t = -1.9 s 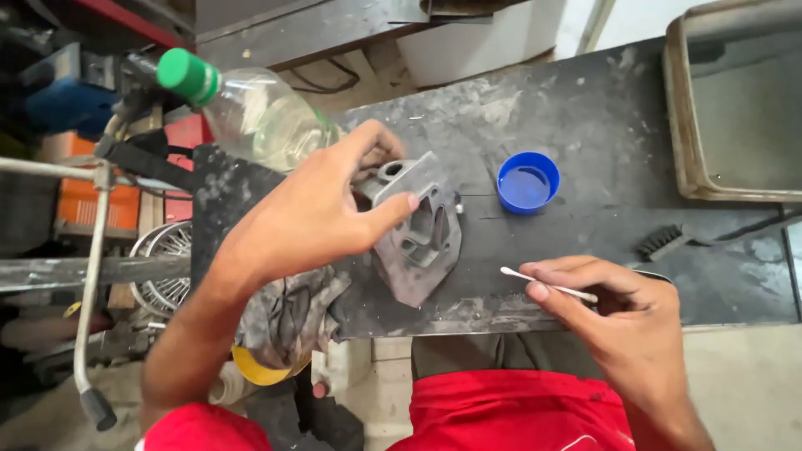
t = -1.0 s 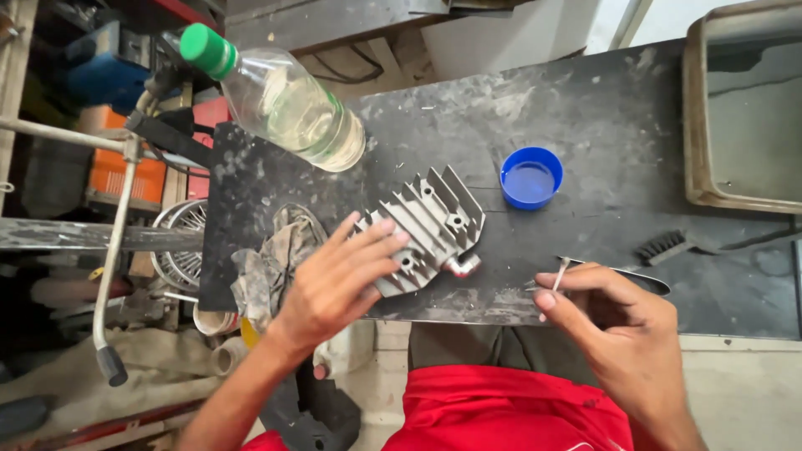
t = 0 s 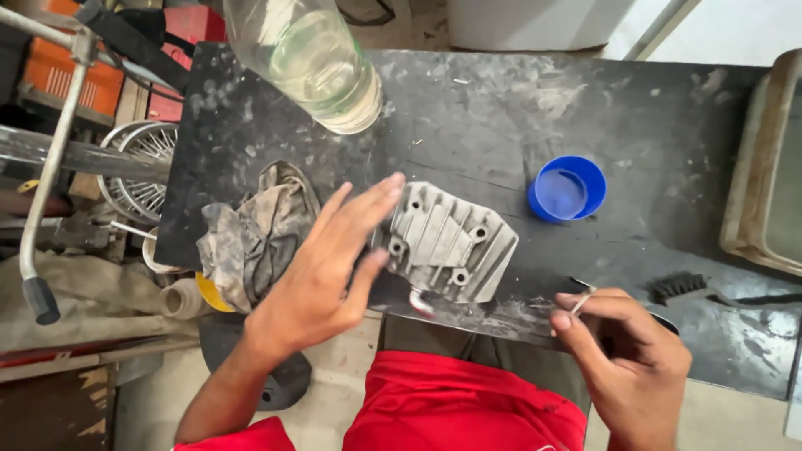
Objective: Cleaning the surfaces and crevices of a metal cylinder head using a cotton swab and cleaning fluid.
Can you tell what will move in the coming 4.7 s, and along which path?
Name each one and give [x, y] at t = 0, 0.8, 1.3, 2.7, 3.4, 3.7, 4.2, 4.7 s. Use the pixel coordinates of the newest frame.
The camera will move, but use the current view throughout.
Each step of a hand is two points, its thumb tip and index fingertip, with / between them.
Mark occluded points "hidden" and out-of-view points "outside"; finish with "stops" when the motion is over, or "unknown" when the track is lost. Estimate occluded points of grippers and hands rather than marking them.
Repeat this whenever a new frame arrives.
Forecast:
white cotton swab: [576, 308] [538, 296] [534, 294] hidden hidden hidden [479, 235] [479, 245]
left hand: [379, 249]/[400, 195] [452, 296]/[410, 188] [451, 293]/[403, 208] [492, 289]/[431, 200] stops
right hand: [559, 315]/[573, 317] [555, 312]/[555, 298] [543, 311]/[549, 296] [514, 218]/[512, 233] [509, 236]/[500, 249] [500, 242]/[499, 259] [529, 211]/[515, 225] [527, 220]/[508, 233]

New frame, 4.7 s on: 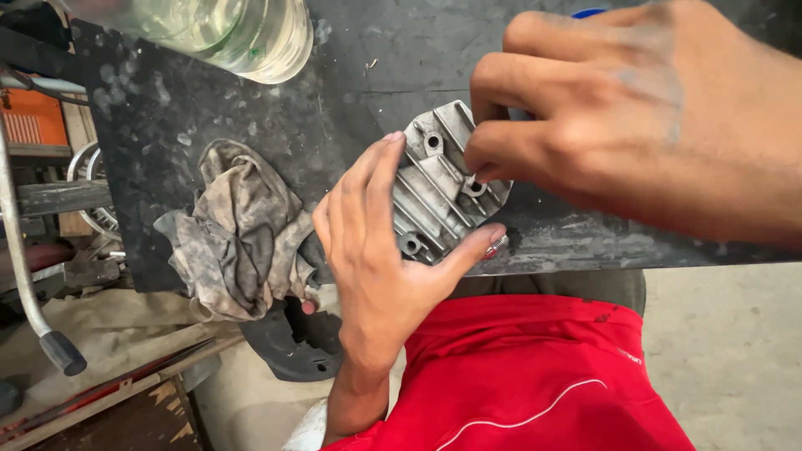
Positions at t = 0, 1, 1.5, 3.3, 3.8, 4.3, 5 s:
white cotton swab: [475, 179] [584, 258] [641, 299] [668, 338] [663, 342] [656, 334] [610, 227]
left hand: [504, 229]/[396, 140] [507, 228]/[399, 139] [438, 309]/[406, 295] [662, 368]/[655, 335] [656, 372]/[653, 339] [650, 359]/[649, 328] [498, 281]/[394, 208]
right hand: [530, 128]/[508, 154] [533, 131]/[534, 167] [700, 325]/[671, 285] unknown

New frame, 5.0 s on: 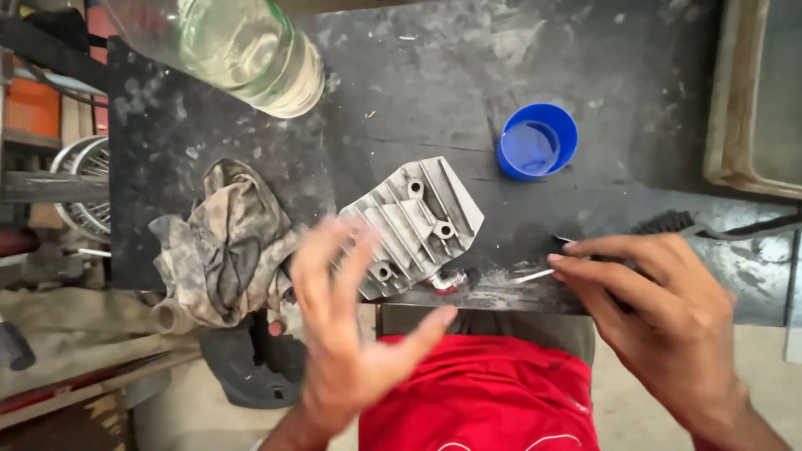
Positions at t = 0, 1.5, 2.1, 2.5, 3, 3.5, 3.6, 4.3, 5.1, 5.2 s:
white cotton swab: [544, 273] [459, 292] [459, 292] [472, 291] [465, 290] [467, 287] [469, 288] [527, 275] [400, 313] [352, 329]
left hand: [450, 307]/[370, 235] [425, 307]/[378, 194] [426, 308]/[379, 195] [427, 307]/[377, 192] [428, 306]/[378, 192] [429, 306]/[379, 191] [428, 306]/[378, 191] [430, 305]/[378, 190] [209, 267]/[156, 249] [215, 266]/[178, 251]
right hand: [568, 265]/[558, 261] [474, 298]/[481, 282] [501, 282]/[475, 279] [512, 291]/[491, 277] [477, 296]/[489, 279] [514, 274]/[483, 269] [525, 267]/[488, 266] [563, 255]/[546, 267] [419, 332]/[400, 318] [365, 348]/[348, 331]

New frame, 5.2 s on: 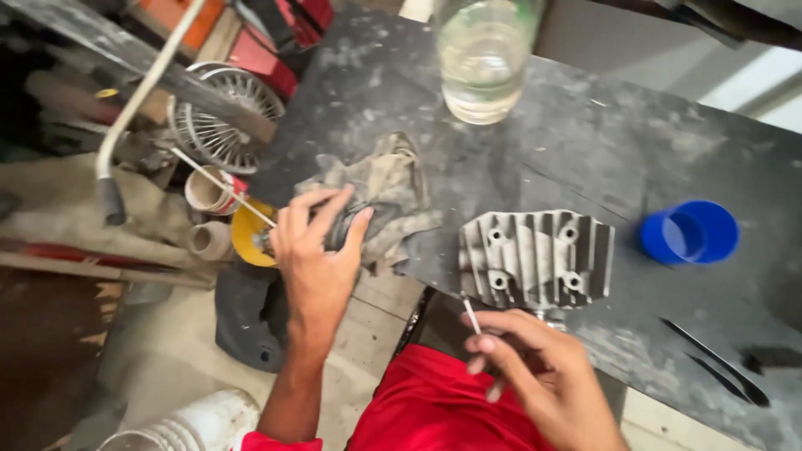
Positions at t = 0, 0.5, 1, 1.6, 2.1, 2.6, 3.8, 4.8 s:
white cotton swab: [474, 321] [411, 296] [418, 288] [441, 289] [426, 279] [467, 288] [688, 296] [749, 240]
dirty grey rag: [370, 203] [371, 204] [389, 213] [390, 214] [391, 207] [375, 201] stops
left hand: [370, 215]/[353, 189] [335, 231]/[346, 216] [388, 271]/[421, 258] [404, 278]/[412, 240] [388, 251]/[403, 255] [412, 266]/[417, 251] [601, 354]/[598, 278] [505, 261]/[499, 227]
right hand: [483, 342]/[466, 321] [407, 317]/[412, 313] [426, 294]/[418, 308] [441, 294]/[437, 293] [438, 297]/[427, 305] [482, 303]/[463, 302] [701, 291]/[711, 268] [773, 240]/[794, 231]

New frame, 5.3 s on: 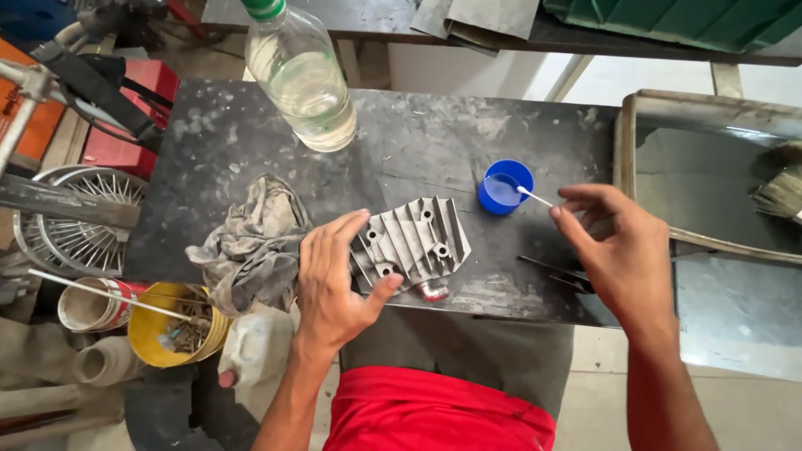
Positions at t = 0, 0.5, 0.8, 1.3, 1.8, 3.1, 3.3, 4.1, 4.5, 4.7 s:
white cotton swab: [543, 200] [490, 264] [477, 275] [467, 278] [462, 280] [450, 282] stops
left hand: [398, 278]/[365, 218] [416, 285]/[372, 207] [408, 276]/[374, 203] stops
right hand: [555, 214]/[561, 200] [511, 260]/[504, 256] [510, 258]/[496, 268] [499, 261]/[489, 270] [494, 265]/[481, 271] [477, 273]/[461, 278] [475, 270]/[459, 274] [454, 298]/[456, 279] [465, 300]/[463, 283] [465, 294]/[458, 280]

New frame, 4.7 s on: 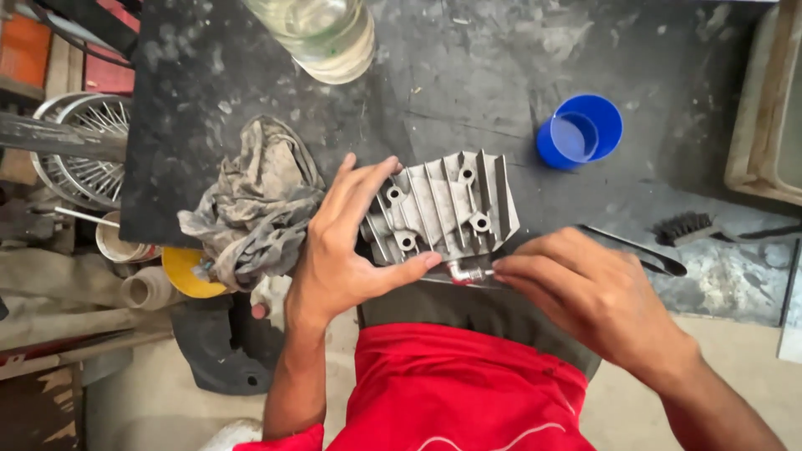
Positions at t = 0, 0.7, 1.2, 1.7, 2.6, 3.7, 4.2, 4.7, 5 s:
finned metal cylinder head: [439, 213] [438, 211] [438, 211] [439, 213] [437, 213] [416, 225] stops
white cotton swab: [490, 271] [496, 268] [491, 274] [490, 273] [523, 260] hidden hidden [434, 299] [679, 194]
dirty grey rag: [254, 205] [254, 205] [254, 205] [254, 205] [254, 205] [364, 265] [355, 260] [200, 206] [231, 185]
left hand: [435, 254]/[391, 163] [435, 256]/[390, 164] [436, 254]/[388, 164] [436, 254]/[389, 162] [437, 259]/[389, 167] [327, 353]/[356, 280] [315, 299]/[338, 285] [51, 229]/[43, 190] [271, 189]/[276, 173]
right hand: [510, 283]/[501, 265] [549, 247]/[513, 259] [507, 279]/[515, 270] [539, 259]/[503, 261] [552, 257]/[544, 253] [396, 332]/[398, 322] [376, 320]/[369, 309] [452, 317]/[439, 304] [651, 239]/[677, 211]

